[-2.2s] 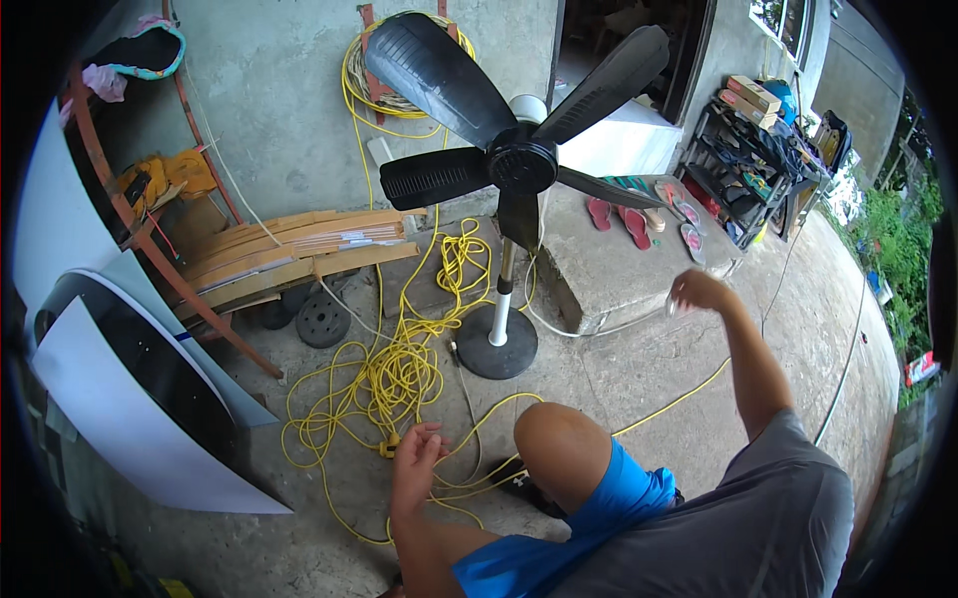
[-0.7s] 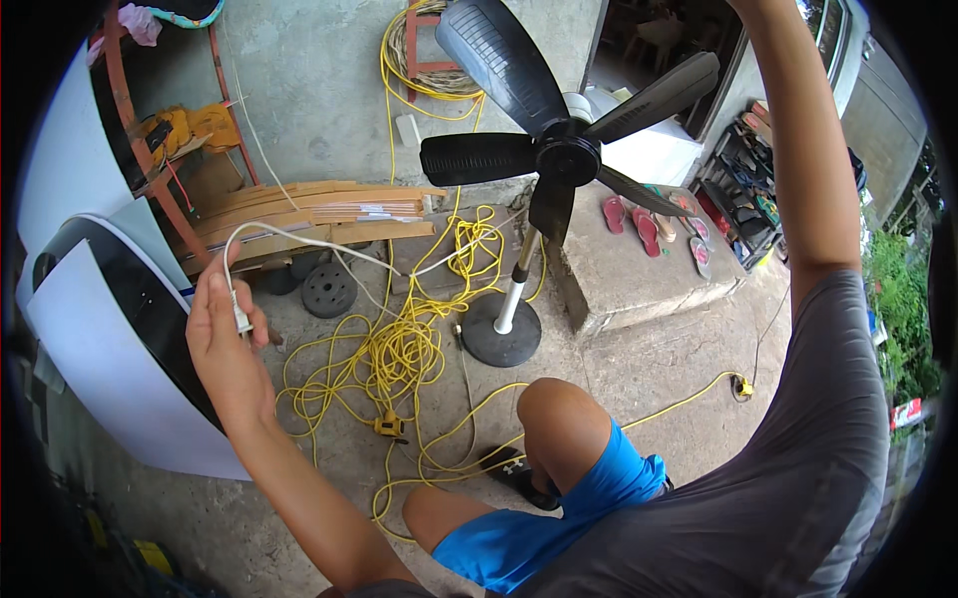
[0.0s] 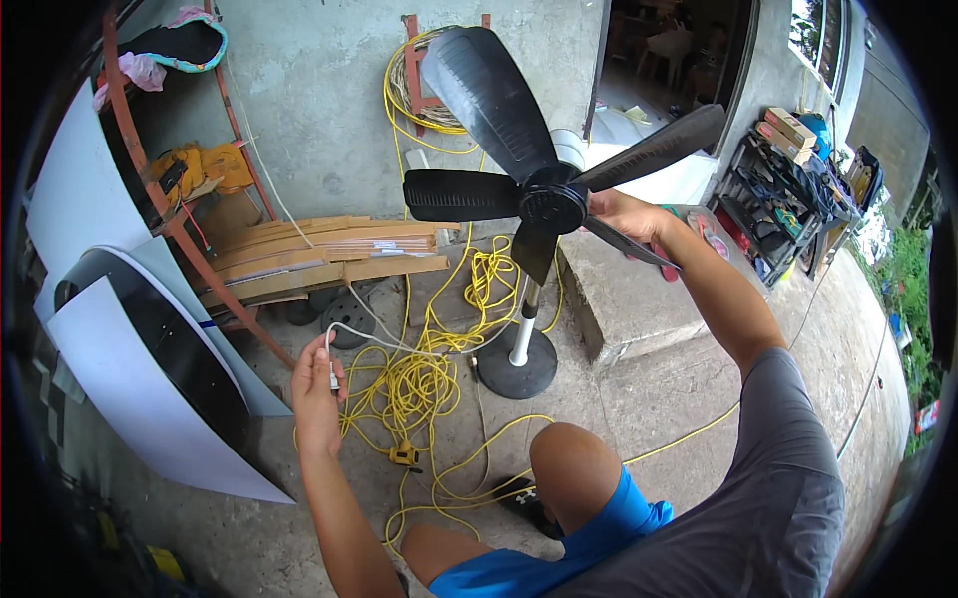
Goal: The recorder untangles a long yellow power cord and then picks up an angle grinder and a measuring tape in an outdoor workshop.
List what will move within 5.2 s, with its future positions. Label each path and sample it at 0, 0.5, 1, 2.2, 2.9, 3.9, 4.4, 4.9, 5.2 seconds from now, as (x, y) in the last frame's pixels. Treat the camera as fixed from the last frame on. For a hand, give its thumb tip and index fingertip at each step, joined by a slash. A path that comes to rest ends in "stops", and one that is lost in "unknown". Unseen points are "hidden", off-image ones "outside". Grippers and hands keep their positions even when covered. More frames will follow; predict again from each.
white fan power cord with plug: (392, 345) (441, 348) (400, 384) (485, 424) (486, 430) (486, 427) (474, 434) (472, 421) (472, 421)
tangled yellow extension cord with socket: (403, 453) (403, 453) (403, 453) (403, 453) (405, 433) (401, 419) (392, 412) (385, 394) (385, 394)
long yellow extension cord with socket: (689, 435) (689, 435) (689, 435) (689, 435) (689, 435) (689, 435) (689, 435) (689, 435) (539, 479)
left hand: (322, 347)/(332, 335) (393, 338)/(405, 325) (357, 410)/(359, 398) (392, 461)/(390, 473) (396, 435)/(406, 438) (396, 419)/(404, 417) (391, 408)/(396, 407) (380, 475)/(372, 475) (370, 506)/(368, 503)
right hand: (582, 224)/(560, 204) (604, 146)/(606, 152) (649, 123)/(641, 121) (433, 426)/(427, 419) (445, 418)/(445, 419) (430, 408)/(434, 409) (430, 408)/(426, 396) (486, 429)/(484, 429) (547, 477)/(546, 470)

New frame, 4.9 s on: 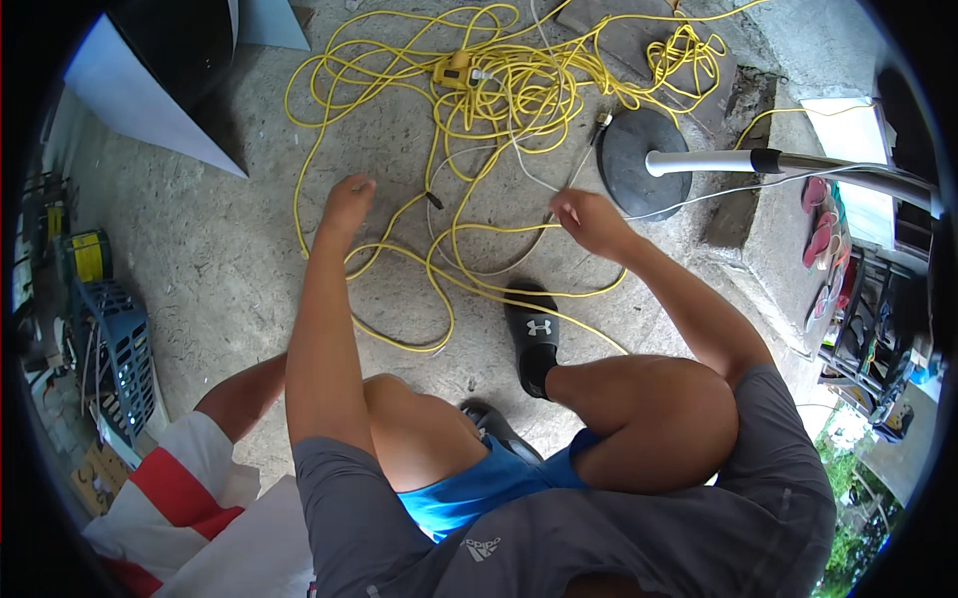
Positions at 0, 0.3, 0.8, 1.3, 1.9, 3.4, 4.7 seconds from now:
long yellow extension cord with socket: (602, 335) (564, 316) (581, 325) (621, 375) (754, 553) (822, 546) (833, 540)
left hand: (376, 180)/(365, 172) (338, 217)/(337, 210) (358, 205)/(356, 201) (549, 337)/(537, 326) (683, 534)/(684, 506) (790, 555)/(803, 538) (813, 475)/(810, 464)
right hand: (563, 215)/(559, 212) (564, 310)/(568, 299) (588, 335)/(592, 340) (648, 393)/(648, 396) (721, 525)/(714, 521) (812, 580)/(811, 574) (798, 525)/(804, 514)

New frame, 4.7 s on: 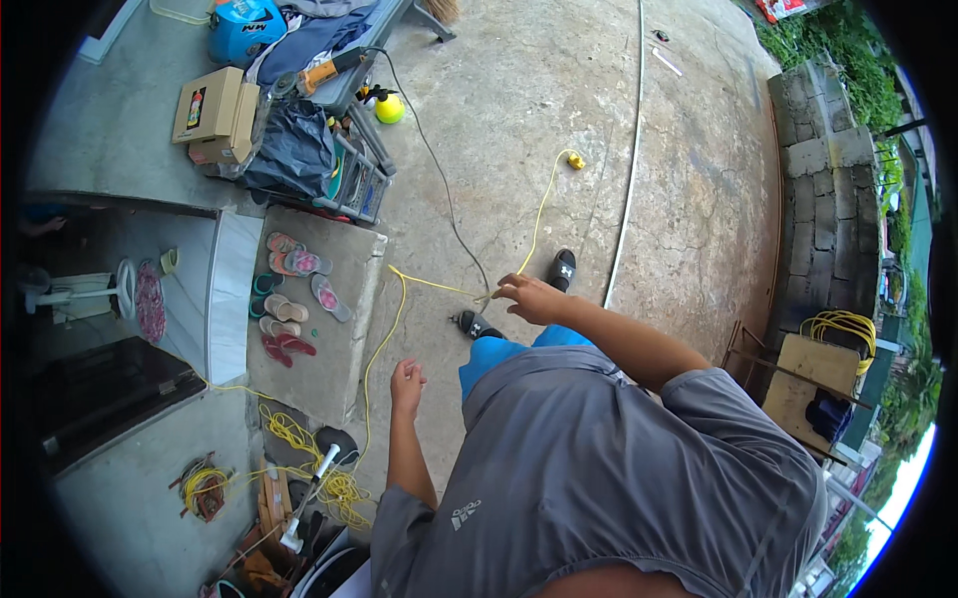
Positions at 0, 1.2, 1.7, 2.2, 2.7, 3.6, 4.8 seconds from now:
orange and black angle grinder: (317, 73) (317, 73) (317, 73) (317, 73) (317, 73) (317, 73) (346, 102)
left hand: (418, 365)/(414, 358) (498, 261)/(493, 273) (451, 195)/(447, 194) (518, 262)/(515, 264) (552, 180)/(549, 186) (586, 176)/(582, 183) (556, 69)/(554, 85)
right hand: (512, 308)/(498, 293) (644, 259)/(640, 259) (594, 111)/(591, 116) (507, 64)/(509, 68) (438, 52)/(442, 56) (359, 68)/(350, 64) (368, 84)/(367, 86)

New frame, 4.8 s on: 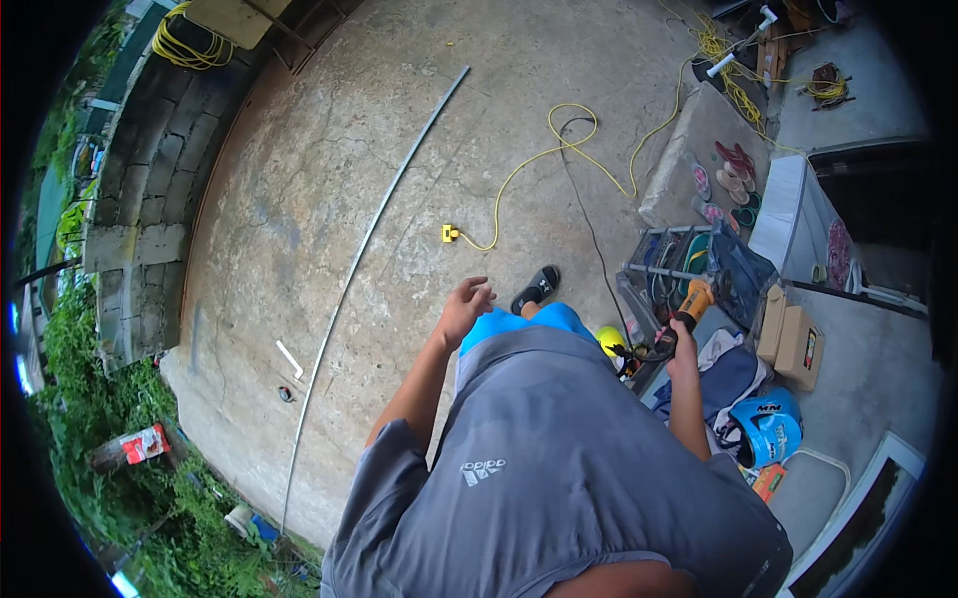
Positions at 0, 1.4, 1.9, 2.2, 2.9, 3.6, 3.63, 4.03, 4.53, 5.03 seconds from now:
orange and black angle grinder: (693, 305) (269, 517) (340, 461) (307, 461) (232, 431) (314, 332) (321, 329) (367, 304) (382, 299) (387, 303)
left hand: (489, 287)/(486, 279) (260, 520)/(259, 489) (363, 441)/(360, 416) (337, 446)/(343, 432) (244, 421)/(256, 408) (330, 333)/(328, 336) (336, 330)/(333, 332) (379, 302)/(377, 304) (392, 297)/(392, 298) (398, 306)/(385, 308)
right hand: (672, 319)/(670, 323) (465, 387)/(466, 382) (399, 431)/(393, 422) (380, 424)/(384, 419) (412, 321)/(419, 331) (414, 343)/(413, 338) (415, 323)/(415, 319) (444, 276)/(438, 273) (445, 279)/(441, 276) (476, 238)/(482, 231)

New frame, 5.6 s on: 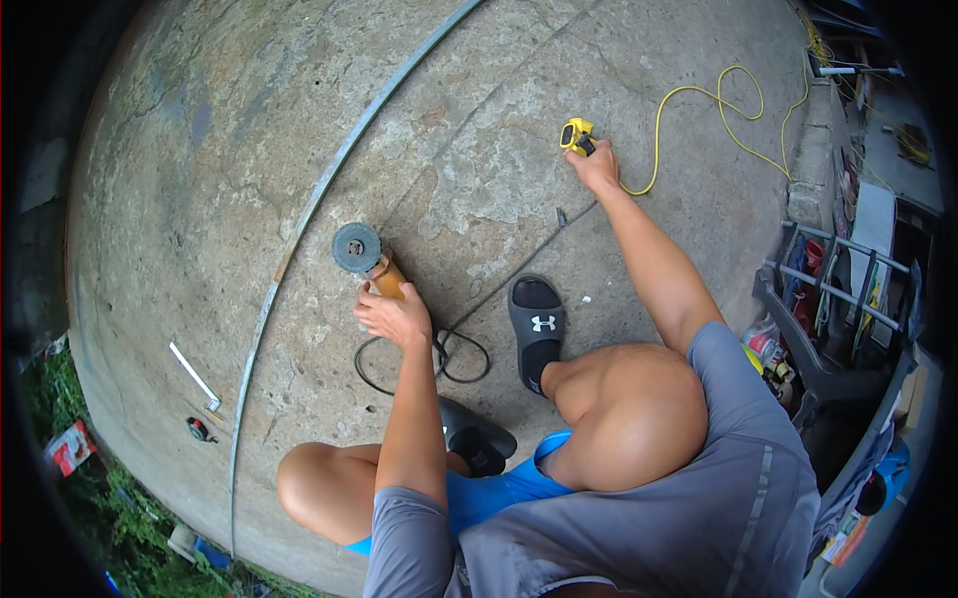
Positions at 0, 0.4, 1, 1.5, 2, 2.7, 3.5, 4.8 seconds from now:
long yellow extension cord with socket: (578, 138) (520, 219) (496, 233) (495, 231) (553, 163) stops
orange and black angle grinder: (385, 277) (388, 285) (388, 285) (388, 285) (390, 283) outside hidden outside
left hand: (400, 286)/(365, 284) (491, 217)/(488, 216) (484, 215)/(489, 214) (494, 220)/(481, 211) (421, 288)/(387, 298) (608, 589)/(540, 533) outside/(320, 587) outside
right hand: (565, 151)/(594, 149) (541, 212)/(543, 218) (545, 239)/(553, 255) (533, 235)/(540, 246) (575, 202)/(579, 181) outside/(488, 554) unknown

